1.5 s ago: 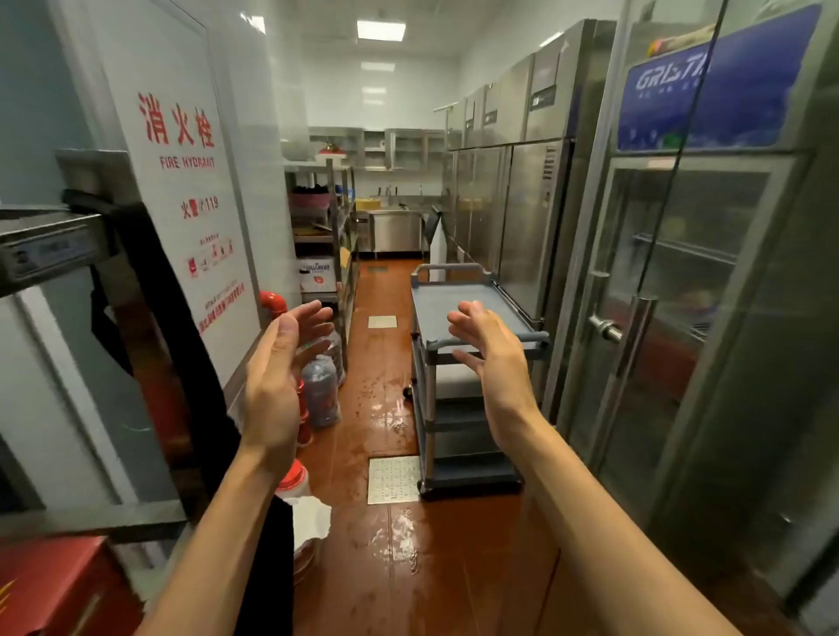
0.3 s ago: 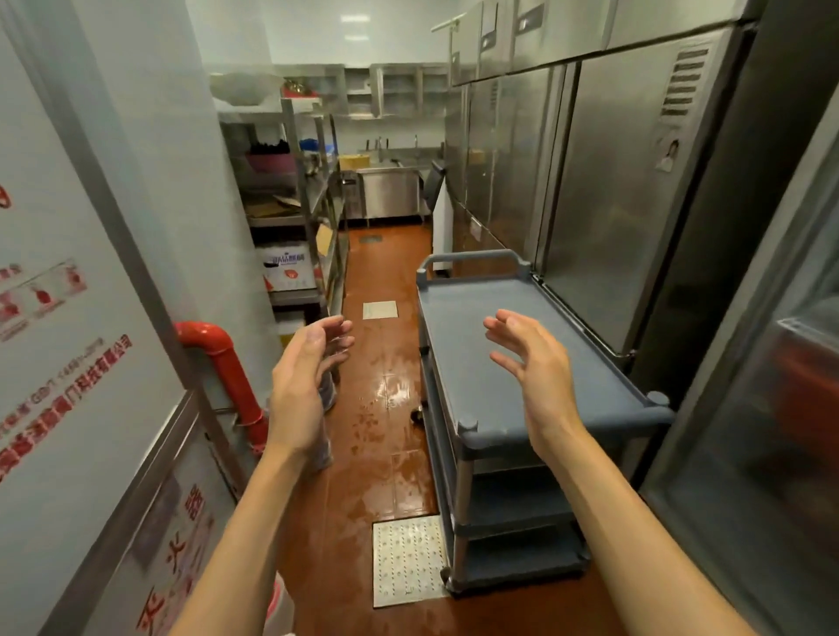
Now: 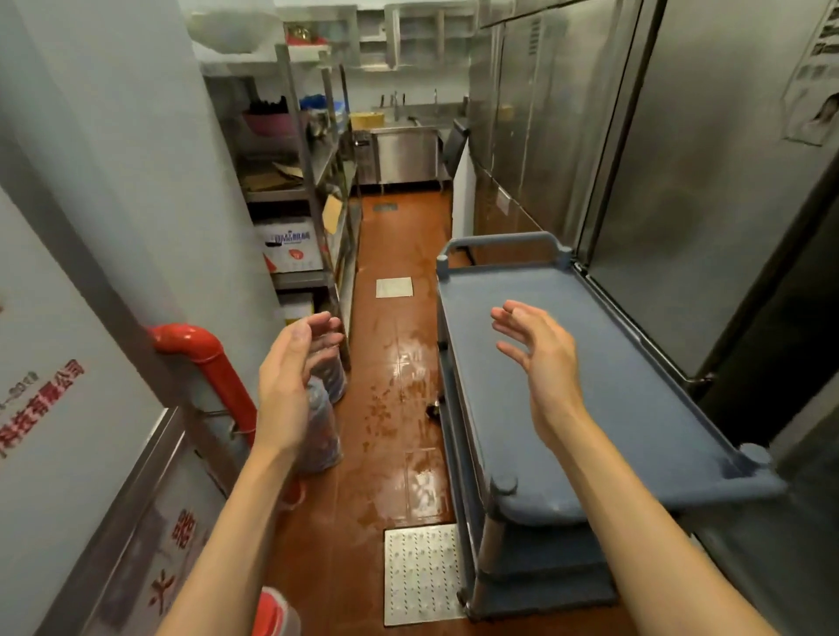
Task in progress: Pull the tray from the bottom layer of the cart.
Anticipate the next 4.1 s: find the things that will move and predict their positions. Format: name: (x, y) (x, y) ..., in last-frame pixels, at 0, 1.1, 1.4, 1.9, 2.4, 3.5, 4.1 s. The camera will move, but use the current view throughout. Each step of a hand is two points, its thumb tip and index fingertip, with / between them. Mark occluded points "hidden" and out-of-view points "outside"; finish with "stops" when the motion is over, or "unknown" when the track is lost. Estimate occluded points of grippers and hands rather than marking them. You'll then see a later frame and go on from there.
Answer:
silver metal baking tray: (544, 515) (544, 515) (544, 515) (544, 515) (471, 417) (468, 425) (451, 387)
left hand: (304, 323)/(335, 315) (422, 235)/(433, 244) (441, 246)/(451, 258) (429, 297)/(434, 308) (445, 374)/(456, 372) (442, 381)/(460, 386) (421, 353)/(431, 350)
right hand: (515, 313)/(499, 305) (497, 276)/(497, 273) (491, 290)/(494, 286) (449, 345)/(451, 341) (454, 421)/(461, 424) (458, 445)/(471, 438) (430, 391)/(438, 389)

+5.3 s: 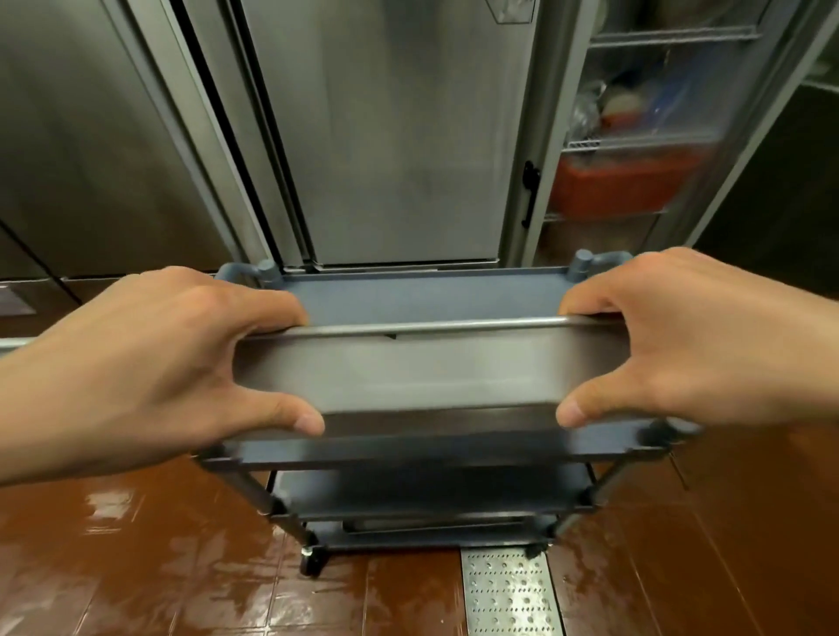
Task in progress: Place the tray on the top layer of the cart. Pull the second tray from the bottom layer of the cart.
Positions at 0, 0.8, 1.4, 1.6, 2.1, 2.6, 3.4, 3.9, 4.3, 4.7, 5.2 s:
silver metal baking tray: (426, 367) (418, 330) (418, 351) (417, 357) (416, 351) (417, 330) stops
left hand: (325, 429)/(293, 357) (377, 372)/(356, 356) (366, 429)/(361, 416) (351, 445)/(361, 434) (391, 430)/(379, 418) (412, 536)/(411, 523) (398, 537)/(393, 524) (390, 539)/(395, 519) (385, 539)/(392, 518) (380, 533)/(390, 514) (384, 542)/(386, 527)
right hand: (546, 431)/(584, 380) (479, 373)/(489, 360) (488, 412)/(482, 408) (488, 417)/(475, 414) (451, 415)/(456, 405) (452, 535)/(449, 526) (454, 540)/(449, 526) (454, 527)/(451, 519) (457, 532)/(450, 520) stops

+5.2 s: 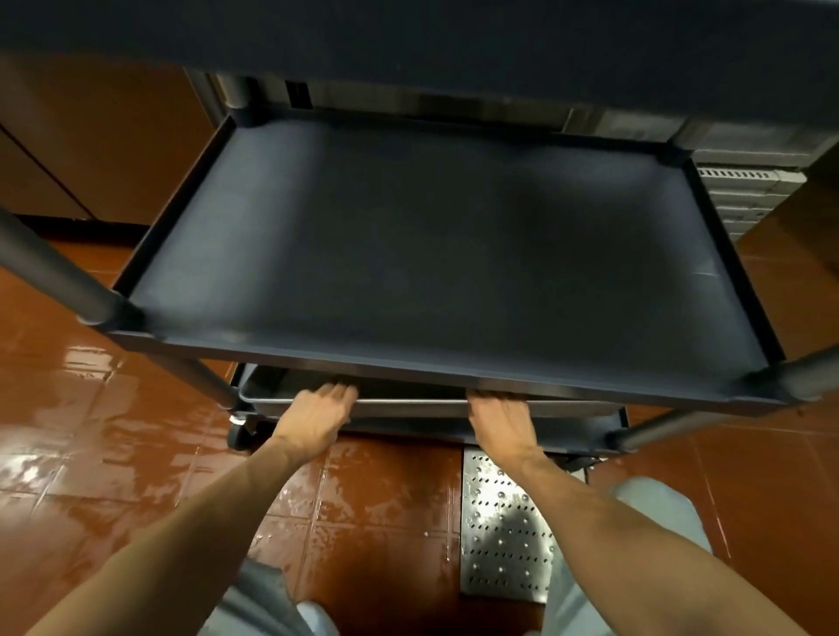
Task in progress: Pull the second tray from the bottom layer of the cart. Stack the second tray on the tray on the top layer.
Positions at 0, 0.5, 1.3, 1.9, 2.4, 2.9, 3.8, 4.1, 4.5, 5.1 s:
silver metal baking tray: (419, 395) (426, 421) outside hidden hidden outside outside outside outside outside
left hand: (346, 414)/(353, 392) (304, 468)/(314, 436) unknown
right hand: (481, 419)/(472, 405) (471, 485)/(477, 445) unknown

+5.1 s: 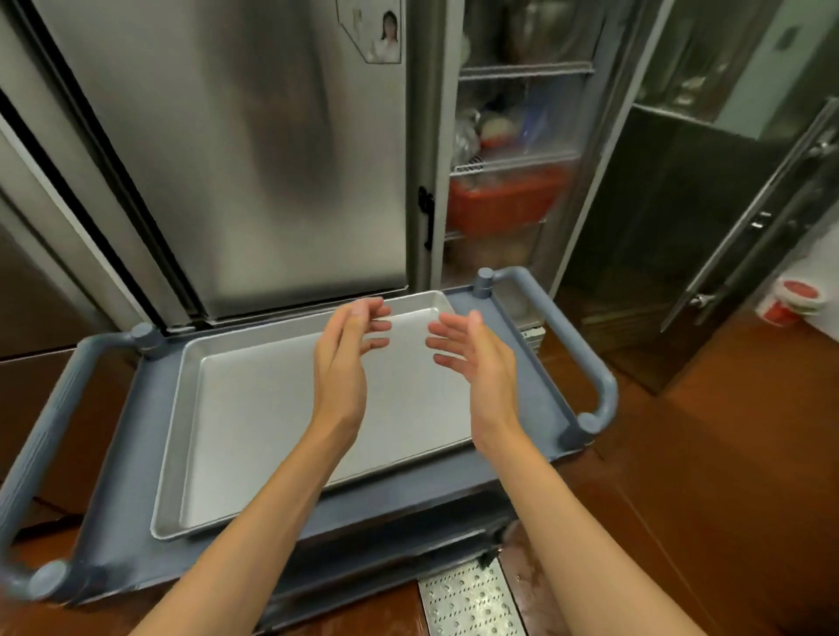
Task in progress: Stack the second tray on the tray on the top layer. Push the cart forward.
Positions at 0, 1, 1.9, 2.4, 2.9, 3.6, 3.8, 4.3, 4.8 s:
gray three-tier utility cart: (334, 452) (334, 452) (334, 452) (334, 452) (334, 452) (338, 460) (317, 460) (240, 492) (95, 539)
left hand: (357, 305)/(386, 303) (563, 192)/(566, 190) (557, 250)/(542, 252) (557, 273)/(540, 281) (555, 280)/(545, 291) (566, 313)/(555, 340) (551, 317)/(541, 344) (472, 343)/(460, 373) (324, 384)/(315, 417)
right hand: (472, 315)/(438, 318) (717, 174)/(684, 175) (560, 165)/(548, 171) (510, 188)/(498, 202) (502, 237)/(498, 248) (556, 304)/(526, 307) (542, 310)/(514, 308) (465, 336)/(442, 327) (335, 361)/(326, 359)

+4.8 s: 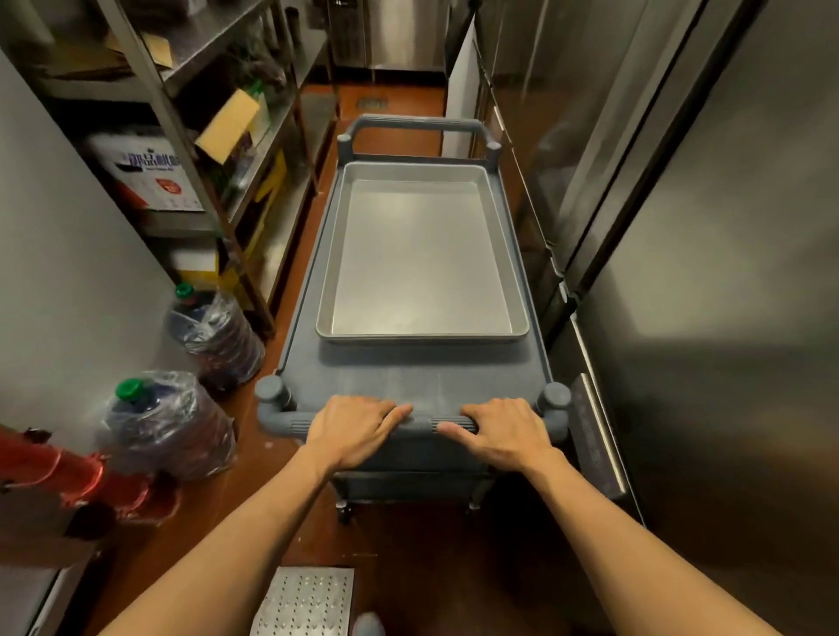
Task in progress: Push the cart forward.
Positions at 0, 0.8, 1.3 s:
gray three-tier utility cart: (417, 295) (418, 204) (427, 178)
left hand: (407, 409)/(396, 409) (414, 215)/(405, 239) (430, 173)/(417, 197)
right hand: (439, 426)/(474, 429) (438, 221)/(458, 249) (452, 178)/(473, 200)

